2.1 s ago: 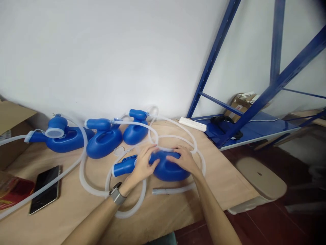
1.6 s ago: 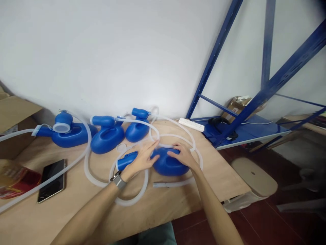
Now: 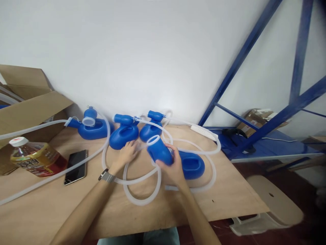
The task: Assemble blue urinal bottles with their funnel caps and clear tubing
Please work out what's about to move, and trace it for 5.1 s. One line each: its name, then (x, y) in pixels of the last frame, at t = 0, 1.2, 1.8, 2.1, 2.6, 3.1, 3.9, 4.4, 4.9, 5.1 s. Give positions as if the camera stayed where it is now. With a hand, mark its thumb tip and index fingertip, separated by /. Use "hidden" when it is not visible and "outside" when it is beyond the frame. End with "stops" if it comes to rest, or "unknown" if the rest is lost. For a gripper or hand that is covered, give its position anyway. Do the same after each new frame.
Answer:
blue funnel with handle: (160, 151) (158, 135) (157, 136) (161, 137) (151, 136) (147, 126) (146, 129) (146, 129) (152, 132) (152, 133)
clear funnel lid with strap: (138, 145) (144, 126) (146, 131) (150, 132) (141, 140) (139, 131) hidden hidden (144, 136) (145, 136)
left hand: (139, 147)/(139, 145) (149, 132)/(142, 126) (153, 146)/(148, 115) (156, 148)/(152, 120) (146, 139)/(150, 128) (145, 132)/(147, 131) (144, 139)/(148, 136) (145, 135)/(147, 136) (151, 139)/(156, 137) (152, 138)/(155, 137)
right hand: (156, 160)/(164, 146) (161, 131)/(155, 129) (159, 128)/(151, 134) (163, 129)/(159, 137) (162, 124)/(150, 131) (149, 137)/(146, 128) (151, 140)/(145, 133) (151, 139)/(147, 136) (157, 139)/(154, 138) (158, 141)/(154, 139)

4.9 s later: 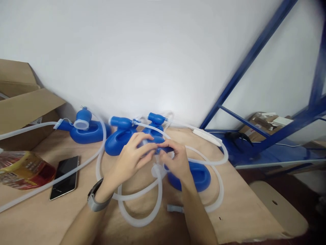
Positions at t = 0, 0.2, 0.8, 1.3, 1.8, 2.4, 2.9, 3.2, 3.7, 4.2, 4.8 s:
blue urinal bottle: (197, 176) (197, 176) (197, 176) (197, 176) (185, 177) (189, 178) (188, 179) (186, 180) (186, 179) (187, 181) (187, 184)
blue funnel with handle: (155, 143) (156, 144) (152, 142) (156, 145) (147, 160) (141, 157) stops
clear funnel lid with strap: (145, 144) (145, 145) (142, 144) hidden hidden (136, 153) hidden hidden hidden hidden hidden
clear tube with cap: (140, 223) (140, 223) (140, 223) (140, 223) (140, 223) (137, 198) (142, 193) (125, 195) (127, 191) (123, 202) (116, 202)
left hand: (153, 150)/(158, 148) (154, 148)/(157, 147) (148, 144)/(152, 146) (154, 152)/(156, 139) (147, 148)/(145, 149) (147, 182)/(154, 167) (148, 179)/(161, 169) (166, 181)/(165, 165) (167, 178)/(172, 162) (166, 175)/(170, 160) (175, 161)/(172, 164)
right hand: (160, 150)/(156, 148) (161, 152)/(157, 150) (157, 150)/(153, 149) (159, 142)/(157, 138) (186, 172)/(186, 161) (184, 173)/(187, 162) (182, 176)/(184, 164) (180, 179)/(181, 165) (180, 177)/(181, 165) (180, 174)/(182, 163) (175, 165)/(177, 162)

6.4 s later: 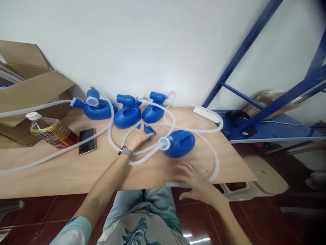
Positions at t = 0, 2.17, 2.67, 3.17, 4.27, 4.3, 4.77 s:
blue funnel with handle: (146, 129) hidden hidden (140, 149) (134, 163) (135, 163) (135, 165)
clear funnel lid with strap: hidden hidden hidden (121, 155) (117, 167) (117, 168) (118, 170)
clear tube with cap: (135, 163) (202, 136) (205, 138) (204, 141) (214, 152) (214, 151) (213, 157)
right hand: (179, 195)/(174, 176) (171, 140)/(176, 150) (171, 145)/(170, 153) (173, 139)/(168, 132) (165, 146)/(160, 148) (166, 146)/(160, 148) (165, 150)/(160, 149)

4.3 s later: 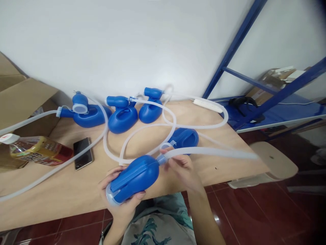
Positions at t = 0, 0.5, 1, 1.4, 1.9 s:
blue funnel with handle: (135, 178) (136, 182) (136, 185) (147, 178) (140, 144)
clear funnel lid with strap: (112, 196) (112, 200) (112, 207) (129, 196) (122, 159)
clear tube with cap: (224, 153) (225, 160) (221, 160) (223, 154) (205, 137)
left hand: (143, 187)/(118, 175) (144, 190)/(119, 177) (141, 193)/(118, 184) (150, 184)/(131, 179) (140, 152)/(128, 141)
right hand: (168, 159)/(162, 160) (168, 165)/(162, 161) (166, 164)/(159, 157) (172, 156)/(166, 152) (186, 145)/(189, 135)

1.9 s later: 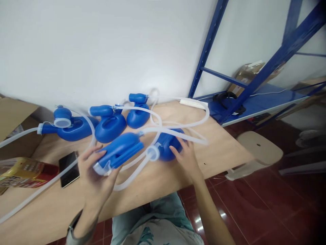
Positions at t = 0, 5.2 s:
blue urinal bottle: (170, 144) (195, 124)
blue funnel with handle: (120, 152) (206, 114)
clear funnel lid with strap: (101, 169) (216, 120)
clear tube with cap: (183, 136) (208, 156)
blue urinal bottle: (74, 130) (123, 151)
blue funnel with handle: (63, 117) (132, 125)
clear tube with cap: (31, 198) (11, 198)
left hand: (122, 160)/(106, 150) (96, 141)/(92, 126)

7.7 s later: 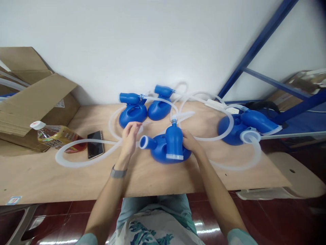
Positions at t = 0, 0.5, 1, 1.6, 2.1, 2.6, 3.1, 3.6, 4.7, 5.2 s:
blue urinal bottle: (167, 149) (167, 150) (167, 151) (172, 154) stops
blue funnel with handle: (174, 141) (174, 143) (178, 144) (174, 146) (172, 147) (170, 148) (167, 149) (163, 142) (163, 138) (167, 139)
clear tube with cap: (59, 158) (68, 142) (73, 137) (75, 130) (80, 128) (79, 133) (78, 146) (86, 125) (89, 133) (91, 132)
left hand: (137, 125)/(142, 128) (152, 138)/(141, 150) (139, 128)/(133, 138) (166, 128)/(164, 131) (170, 120)/(166, 131) (172, 119)/(167, 130) (174, 128)/(170, 123) (170, 148)/(165, 122) (170, 145)/(166, 122) (170, 152)/(168, 127)
right hand: (175, 135)/(171, 136) (175, 136)/(173, 139) (176, 134)/(171, 135) (178, 155)/(177, 131) (171, 153)/(175, 131) (162, 150)/(173, 129) (167, 137)/(178, 124) (171, 105)/(169, 113) (171, 101)/(171, 107) (181, 92)/(183, 101)

